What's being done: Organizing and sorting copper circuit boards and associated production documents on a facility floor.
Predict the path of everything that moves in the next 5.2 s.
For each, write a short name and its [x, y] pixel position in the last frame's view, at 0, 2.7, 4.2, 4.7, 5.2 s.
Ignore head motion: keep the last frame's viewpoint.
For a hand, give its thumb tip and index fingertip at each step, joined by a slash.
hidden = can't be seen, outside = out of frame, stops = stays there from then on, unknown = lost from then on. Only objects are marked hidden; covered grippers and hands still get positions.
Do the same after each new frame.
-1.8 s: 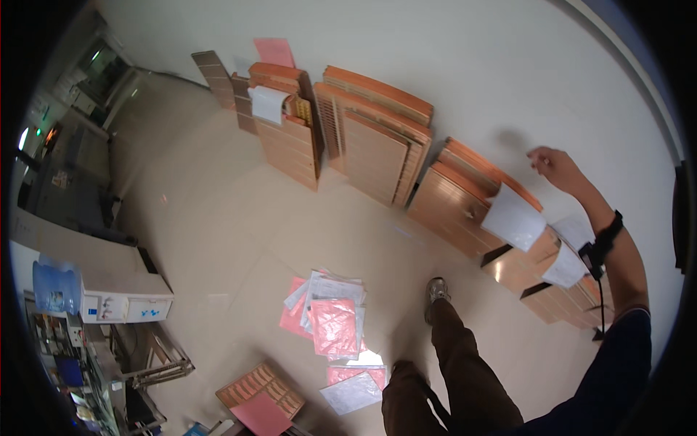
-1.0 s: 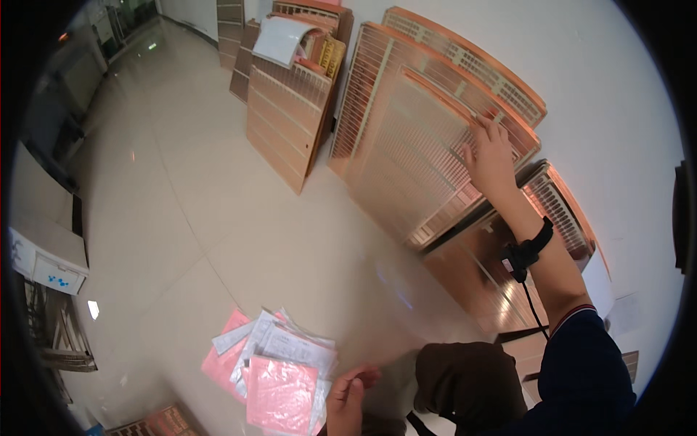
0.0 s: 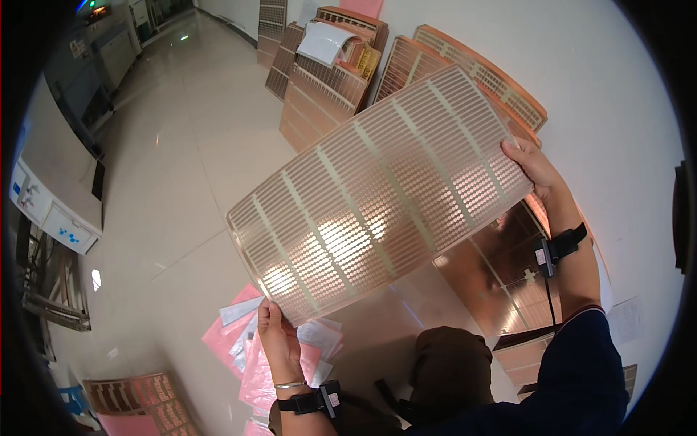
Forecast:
small copper circuit boards: [381, 196] [449, 176] [451, 82] [468, 96] [469, 104]
pink document in plastic sleeve: [262, 376] [288, 363] outside [465, 94] [461, 102]
left hand: [272, 303]/[276, 293] [255, 359]/[249, 356] [434, 42]/[418, 33] [438, 87]/[435, 92] [432, 95]/[427, 98]
right hand: [506, 141]/[493, 147] [510, 128]/[508, 112] [439, 197]/[439, 185] [472, 163]/[483, 151] [483, 174]/[489, 157]

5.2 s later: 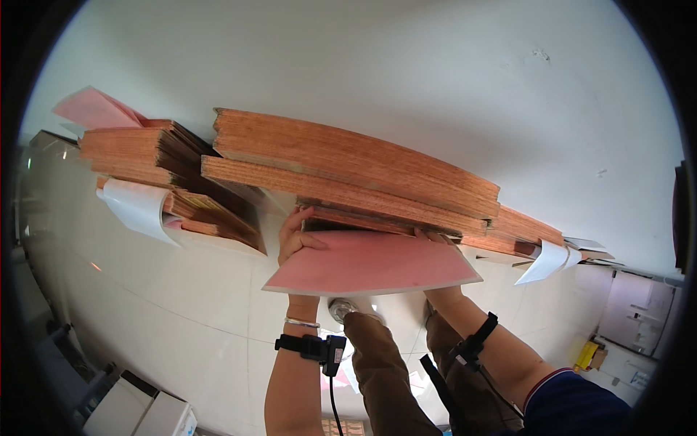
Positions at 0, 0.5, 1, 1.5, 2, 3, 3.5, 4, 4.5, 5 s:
small copper circuit boards: [376, 223] [339, 252] [338, 284] [389, 312] [464, 360] [501, 405] [473, 435] outside stops
pink document in plastic sleeve: [372, 263] [353, 323] [331, 374] [424, 387] [504, 409] [529, 426] outside stops
left hand: [323, 241]/[321, 252] [307, 288]/[302, 282] [290, 300]/[310, 303] [368, 339]/[377, 342] [470, 369]/[462, 374] [519, 395]/[512, 400] [488, 432]/[480, 433] [490, 431]/outside [495, 416]/[487, 414] [465, 417]/[460, 414]
right hand: [417, 259]/[418, 234] [402, 290]/[399, 269] [382, 330]/[374, 311] [439, 342]/[433, 328] [487, 391]/[487, 383] [498, 428]/[497, 424] outside outside outside [480, 424]/[478, 420]

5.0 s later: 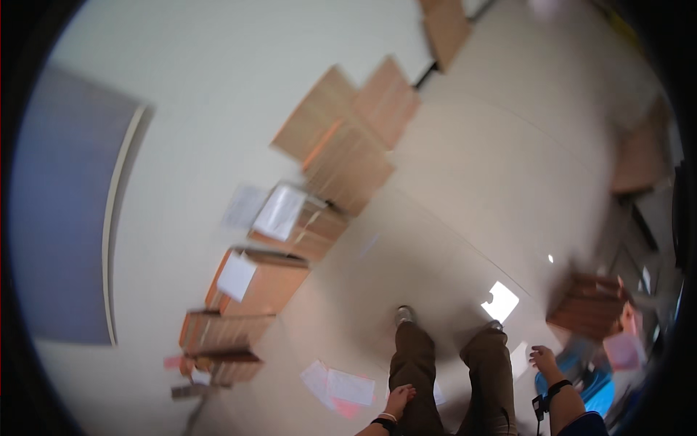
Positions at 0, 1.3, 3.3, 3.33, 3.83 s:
large striped copper circuit board: hidden [211, 345] [248, 376] stops
left hand: [409, 384]/[413, 381] outside [299, 397]/[298, 397] stops
right hand: [536, 355]/[534, 350] [202, 303]/[205, 303] [212, 334]/[215, 333] stops

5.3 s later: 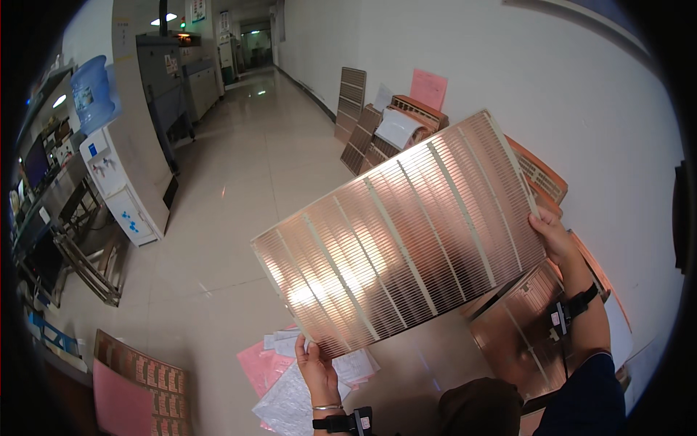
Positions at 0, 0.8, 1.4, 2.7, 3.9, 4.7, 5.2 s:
large striped copper circuit board: [403, 238] [487, 246] [448, 274] stops
bunch of pink and white documents: [348, 367] [348, 367] [348, 367] [348, 367] [356, 306] [362, 322] [366, 322]
white document in glossy sleeve: [292, 401] [292, 401] [292, 401] [293, 395] [332, 382] stops
left hand: [313, 343]/[305, 333] [239, 422]/[241, 414] outside [271, 391]/[269, 387] [312, 361]/[305, 343] [319, 370]/[316, 369] [321, 364]/[310, 368]
right hand: [531, 214]/[519, 211] [522, 217]/[521, 213] [505, 226]/[500, 210] [332, 388]/[337, 381] [364, 369]/[364, 355] [359, 373]/[363, 365] [362, 370]/[362, 361]

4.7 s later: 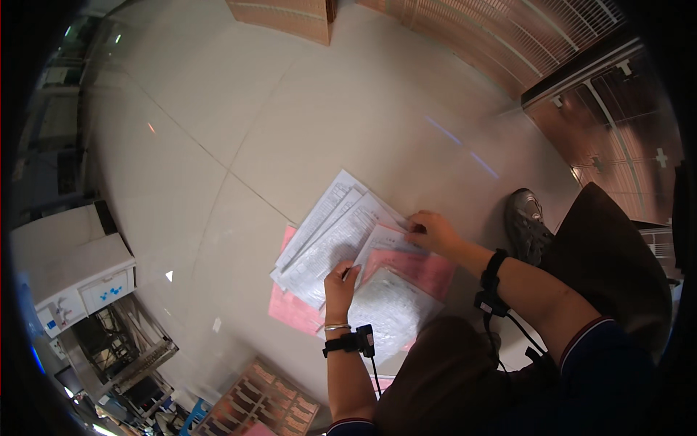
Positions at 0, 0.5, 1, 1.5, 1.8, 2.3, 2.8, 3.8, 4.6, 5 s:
bunch of pink and white documents: [376, 245] [382, 248] [384, 251] [384, 256] [386, 254] [371, 255] [387, 265] [382, 292] [388, 291] [378, 301]
left hand: [358, 267]/[355, 267] [355, 257]/[346, 271] [348, 253]/[345, 271] [351, 241]/[330, 220] [356, 246]/[337, 227] [363, 270]/[360, 265] [353, 248]/[341, 232] [373, 284]/[378, 290] [373, 307]/[367, 293] [335, 276]/[327, 274]
right hand: [409, 242]/[407, 226] [411, 241]/[405, 229] [417, 254]/[412, 252] [415, 253]/[408, 247] [418, 250]/[408, 245] [416, 254]/[408, 248] [414, 265]/[408, 257] [425, 275]/[415, 265] [432, 272]/[424, 266] [424, 287]/[419, 281]

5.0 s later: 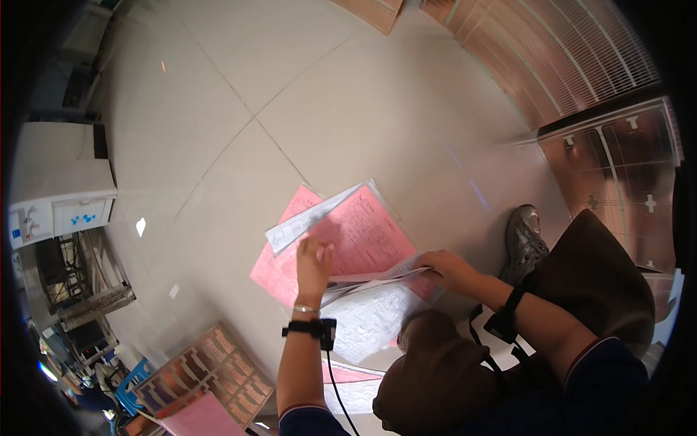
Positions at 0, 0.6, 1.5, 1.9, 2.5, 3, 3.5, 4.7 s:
large striped copper circuit board: [555, 57] [555, 57] [555, 57] [555, 57] [555, 57] hidden [532, 63] outside
white production document: [305, 222] [305, 222] [355, 226] [499, 246] [594, 26] [616, 31] hidden hidden
bunch of pink and white documents: [376, 279] [378, 260] [375, 266] [396, 256] stops
left hand: [333, 248]/[326, 245] [330, 272]/[340, 255] [323, 228]/[317, 210] [282, 225]/[292, 215] [370, 182]/[381, 161] [465, 70]/[467, 59] outside/[521, 28] [432, 411]/[432, 399]
right hand: [424, 274]/[420, 267] [422, 266]/[416, 232] [406, 265]/[396, 252] [428, 201]/[433, 137] unknown

